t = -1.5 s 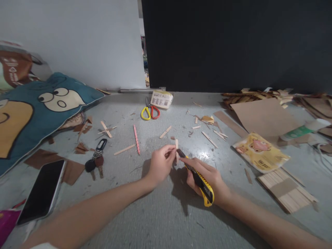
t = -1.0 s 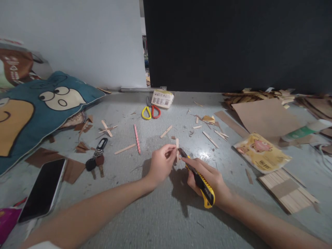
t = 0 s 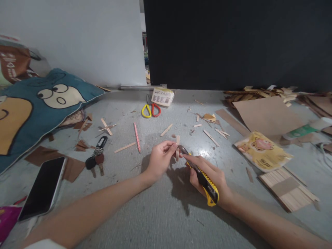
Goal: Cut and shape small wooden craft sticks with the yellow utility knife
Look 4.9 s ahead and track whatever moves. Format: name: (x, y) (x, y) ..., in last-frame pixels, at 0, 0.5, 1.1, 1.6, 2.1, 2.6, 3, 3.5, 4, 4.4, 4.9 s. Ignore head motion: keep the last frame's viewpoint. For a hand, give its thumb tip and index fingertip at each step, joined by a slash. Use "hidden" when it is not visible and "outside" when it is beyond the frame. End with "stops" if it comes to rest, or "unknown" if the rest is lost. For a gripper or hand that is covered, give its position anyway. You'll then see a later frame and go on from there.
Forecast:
yellow and black utility knife: (203, 179) (206, 172) (209, 165) (209, 160) (205, 168) (191, 166) (194, 166) (194, 165) (193, 164) (196, 162) (223, 167)
short wooden craft stick: (177, 147) (177, 147) (177, 146) (176, 147) (180, 149) (184, 152) (187, 151) (187, 151) (188, 150) (188, 150) (183, 156)
left hand: (180, 142)/(179, 150) (179, 142)/(179, 148) (179, 142)/(178, 148) (178, 142)/(178, 148) (182, 146)/(181, 151) (186, 149)/(186, 154) (192, 159)/(192, 151) (193, 160)/(192, 153) (192, 160)/(192, 156) (190, 158)/(188, 150) (182, 157)/(182, 151)
right hand: (193, 169)/(182, 158) (195, 164)/(185, 156) (198, 158)/(189, 152) (199, 153)/(189, 148) (197, 155)/(190, 149) (191, 157)/(183, 152) (192, 155)/(186, 151) (193, 156)/(186, 152) (197, 161)/(188, 156) (196, 157)/(190, 154) (212, 156)/(198, 151)

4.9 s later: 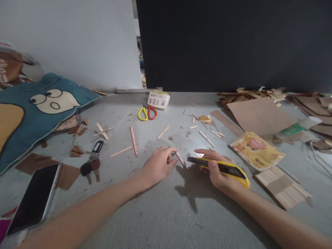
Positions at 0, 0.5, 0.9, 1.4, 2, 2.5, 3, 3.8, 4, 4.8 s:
yellow and black utility knife: (219, 168) (216, 161) (212, 170) (214, 168) (212, 168) (211, 168) (217, 168) (213, 168) (213, 168) (214, 159)
left hand: (179, 159)/(179, 154) (183, 160)/(180, 149) (183, 165)/(180, 153) (184, 179)/(187, 163) (184, 178)/(188, 164) (184, 179)/(190, 167) (182, 176)/(191, 164) stops
right hand: (208, 158)/(195, 153) (194, 150)/(194, 149) (192, 159)/(189, 156) (192, 158)/(190, 158) (191, 159)/(189, 158) (191, 157)/(183, 158) (197, 155)/(188, 155) (193, 157)/(184, 158) (193, 157)/(184, 158) (192, 150)/(186, 156)

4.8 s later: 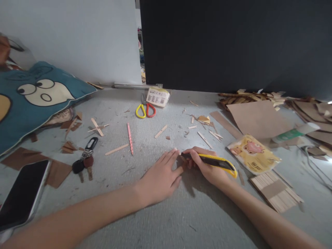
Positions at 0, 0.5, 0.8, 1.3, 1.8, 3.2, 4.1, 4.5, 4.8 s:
yellow and black utility knife: (211, 161) (209, 152) (209, 150) (210, 149) (209, 150) (211, 173) (205, 173) (206, 177) (204, 178)
short wooden craft stick: (179, 154) (180, 154) (180, 154) (181, 156) (180, 156) (169, 145) (173, 153) (177, 144) (178, 144)
left hand: (180, 177)/(187, 166) (180, 176)/(184, 166) (180, 176)/(183, 166) (179, 177)/(184, 165) (177, 175)/(185, 165) (167, 156)/(168, 158) (164, 151)/(163, 154) (172, 148)/(173, 155) (173, 152)/(174, 159)
right hand: (189, 151)/(183, 157) (189, 146)/(186, 151) (190, 146)/(186, 150) (191, 147)/(187, 150) (191, 147)/(187, 148) (194, 160)/(187, 150) (189, 163)/(184, 152) (191, 163)/(185, 156) (191, 164)/(181, 153)

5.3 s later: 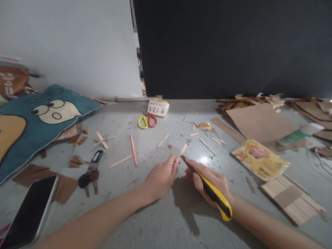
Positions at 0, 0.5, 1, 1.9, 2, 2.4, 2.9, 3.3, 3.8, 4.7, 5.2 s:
yellow and black utility knife: (210, 188) (208, 188) (212, 190) (208, 188) (209, 187) (208, 187) (205, 187) (203, 188) (195, 193) (203, 191) (210, 182)
right hand: (196, 173)/(185, 161) (194, 170)/(184, 163) (197, 171)/(187, 162) (190, 171)/(186, 163) (189, 170)/(186, 163) (188, 170)/(187, 164) (187, 171)/(186, 164) (185, 172)/(183, 169) (181, 179)/(181, 174) (184, 174)/(186, 172) (189, 168)/(191, 169)

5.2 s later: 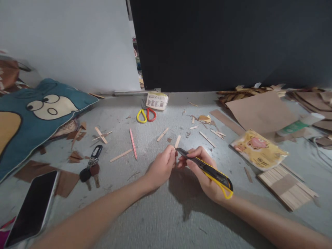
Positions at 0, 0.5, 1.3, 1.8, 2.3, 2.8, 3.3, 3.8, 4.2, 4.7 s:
yellow and black utility knife: (209, 172) (211, 174) (202, 181) (205, 180) (209, 171) (211, 166) (204, 178) (201, 181) stops
right hand: (188, 160)/(190, 161) (191, 159)/(192, 158) (183, 167)/(185, 163) (184, 165)/(186, 163) (189, 159)/(190, 159) (192, 156)/(192, 156) (185, 164)/(187, 162) (183, 168)/(183, 164) stops

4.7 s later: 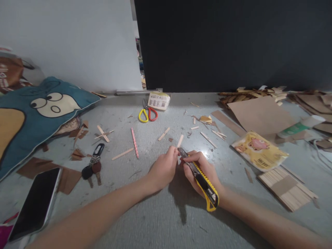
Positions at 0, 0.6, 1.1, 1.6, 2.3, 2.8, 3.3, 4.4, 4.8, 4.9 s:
yellow and black utility knife: (202, 180) (205, 182) (212, 175) (214, 153) (215, 150) (211, 161) (208, 163) (205, 166) stops
short wooden craft stick: (179, 145) (172, 140) (182, 152) (179, 164) (177, 156) stops
left hand: (178, 152)/(178, 159) (174, 145)/(175, 153) (179, 154)/(174, 164) (174, 152)/(167, 165) (180, 166)/(183, 157) (182, 168)/(182, 156) (178, 166)/(182, 157) (182, 167)/(182, 157) (182, 164)/(180, 157) (182, 164)/(180, 157)
right hand: (183, 166)/(184, 162) (185, 166)/(187, 163) (194, 159)/(191, 155) (196, 148)/(195, 146) (202, 146)/(198, 148) (196, 154)/(191, 157) (191, 156)/(186, 159) (187, 160)/(181, 163) stops

